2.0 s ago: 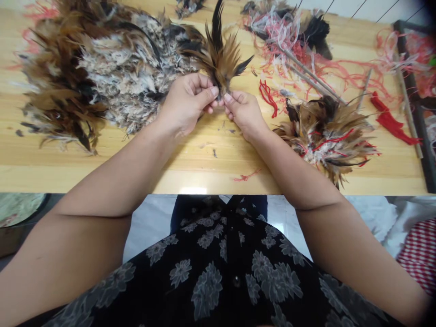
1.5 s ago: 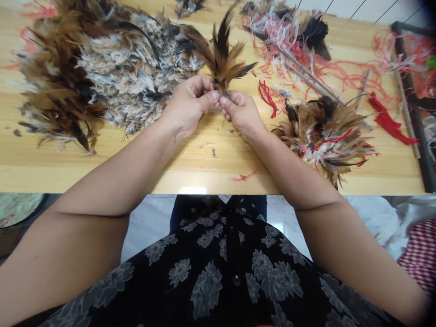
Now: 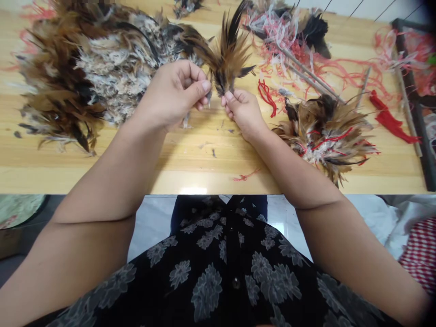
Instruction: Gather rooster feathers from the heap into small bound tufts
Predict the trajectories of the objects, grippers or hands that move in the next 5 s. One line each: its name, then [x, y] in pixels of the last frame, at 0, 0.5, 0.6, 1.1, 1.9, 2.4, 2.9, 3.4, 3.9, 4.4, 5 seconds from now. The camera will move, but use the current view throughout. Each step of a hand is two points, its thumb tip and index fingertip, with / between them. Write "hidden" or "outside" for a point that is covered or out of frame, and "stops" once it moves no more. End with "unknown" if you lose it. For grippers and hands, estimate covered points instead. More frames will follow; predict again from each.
brown and black feather tuft: [226, 60] [219, 63] [219, 63] [225, 60] [208, 67] [209, 69] [215, 62] hidden hidden hidden [194, 100]
left hand: [211, 88]/[199, 89] [221, 80]/[199, 83] [219, 79]/[198, 82] [225, 91]/[206, 92] [229, 97]/[210, 103] [226, 98]/[206, 100] unknown
right hand: [217, 87]/[223, 105] [203, 86]/[215, 104] [203, 87]/[214, 104] [216, 88]/[220, 104] [206, 98]/[212, 115] [197, 97]/[206, 115] [212, 89]/[220, 104] [212, 101]/[205, 110] [206, 111]/[203, 107] [207, 105]/[201, 110] [207, 106]/[200, 110]

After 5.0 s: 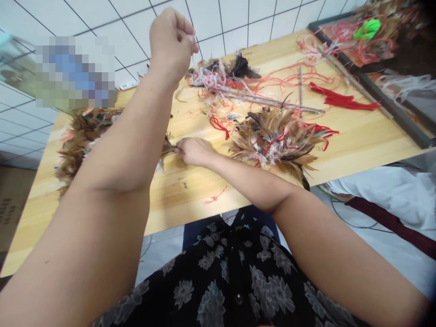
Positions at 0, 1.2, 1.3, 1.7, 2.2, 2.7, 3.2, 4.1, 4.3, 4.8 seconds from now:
brown and black feather tuft: [167, 148] hidden hidden [164, 123] [187, 99] [183, 107] [171, 125] [170, 126] [172, 124] [168, 132]
thin white plastic string: hidden hidden [221, 73] [162, 25] [164, 112] [166, 165] [175, 170] [178, 172] [179, 172] [181, 155]
left hand: [184, 48]/[188, 32] [218, 91]/[224, 90] [214, 73]/[218, 70] [146, 13]/outside [108, 90]/[84, 90] [177, 133]/[161, 137] [184, 144]/[176, 151] [189, 144]/[178, 147] [189, 142]/[180, 146] unknown
right hand: [176, 149]/[176, 152] [180, 153]/[177, 154] [174, 148]/[175, 152] [179, 136]/[184, 147] [193, 118]/[195, 124] [188, 126]/[189, 135] [176, 137]/[186, 147] [176, 139]/[189, 147] [178, 132]/[190, 142] [173, 142]/[191, 148]

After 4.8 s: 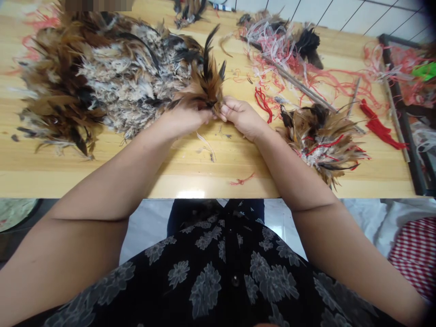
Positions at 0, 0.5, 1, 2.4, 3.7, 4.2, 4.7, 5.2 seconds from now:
brown and black feather tuft: [207, 87] [232, 63] [206, 122] [200, 85] [229, 63] [220, 66] [215, 73] [216, 76]
thin white plastic string: [211, 122] [220, 102] [216, 108] [221, 98] [225, 99] [224, 101] [219, 106] [215, 109]
right hand: [206, 102]/[224, 118] [237, 87]/[236, 100] [224, 112]/[215, 116] [214, 96]/[216, 114] [223, 99]/[231, 103] [213, 103]/[222, 107] [209, 101]/[220, 114] [201, 108]/[213, 120]

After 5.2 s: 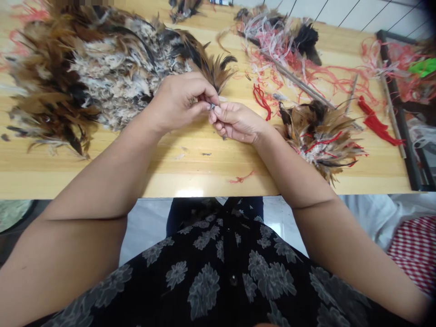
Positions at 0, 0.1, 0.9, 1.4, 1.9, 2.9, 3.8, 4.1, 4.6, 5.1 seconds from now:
brown and black feather tuft: [214, 72] [212, 72] [221, 66] [216, 65] [214, 65] [214, 65] [216, 92] [211, 98] [214, 112] [217, 107]
thin white plastic string: [213, 106] [213, 106] [218, 100] [217, 100] [217, 96] [218, 99] [212, 109] [214, 116] [214, 120] [216, 111]
right hand: [199, 105]/[212, 118] [197, 107]/[211, 119] [205, 103]/[212, 114] [206, 103]/[215, 111] [205, 98]/[215, 109] [208, 101]/[218, 109] [217, 93]/[219, 93] [218, 108]/[211, 106] [213, 113]/[213, 111] [216, 106]/[217, 112]

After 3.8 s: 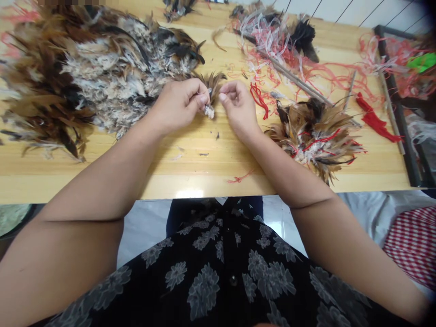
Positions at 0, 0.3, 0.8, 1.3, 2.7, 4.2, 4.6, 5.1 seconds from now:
brown and black feather tuft: [213, 91] [207, 97] [211, 111] [213, 106] [212, 96] [219, 109] [223, 103] [227, 98]
thin white plastic string: [209, 108] [211, 115] [211, 119] [213, 111] [215, 110] [218, 114] [222, 111] [224, 107]
left hand: [206, 98]/[204, 104] [208, 112]/[205, 116] [210, 115]/[209, 118] [224, 103]/[208, 107] [215, 114]/[205, 107] [223, 114]/[218, 110] [212, 114]/[212, 113] [210, 118]/[208, 118]
right hand: [213, 92]/[215, 92] [215, 107]/[208, 106] [210, 112]/[210, 110] [212, 106]/[214, 112] [201, 124]/[209, 109] [214, 113]/[217, 113] [222, 106]/[223, 106] [233, 103]/[233, 100]

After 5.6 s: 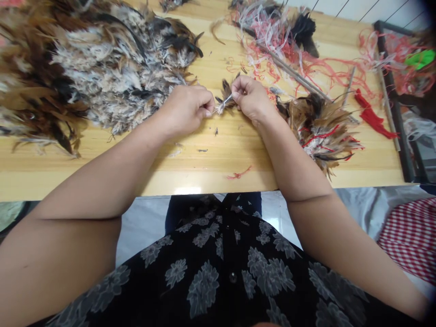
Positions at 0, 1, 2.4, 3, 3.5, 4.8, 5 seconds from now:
brown and black feather tuft: [225, 95] [217, 100] [234, 52] [304, 120] hidden hidden hidden
thin white plastic string: [223, 104] [219, 113] hidden hidden hidden hidden hidden
left hand: [213, 113]/[206, 115] [216, 114]/[202, 116] [227, 86]/[206, 92] [219, 105]/[213, 102] [205, 93]/[202, 92] [188, 71]/[171, 80] [201, 84]/[180, 91]
right hand: [232, 99]/[233, 95] [209, 94]/[223, 93] [210, 86]/[242, 103] [316, 136]/[319, 133] [215, 103]/[211, 104] [203, 89]/[203, 95] [193, 92]/[195, 93]

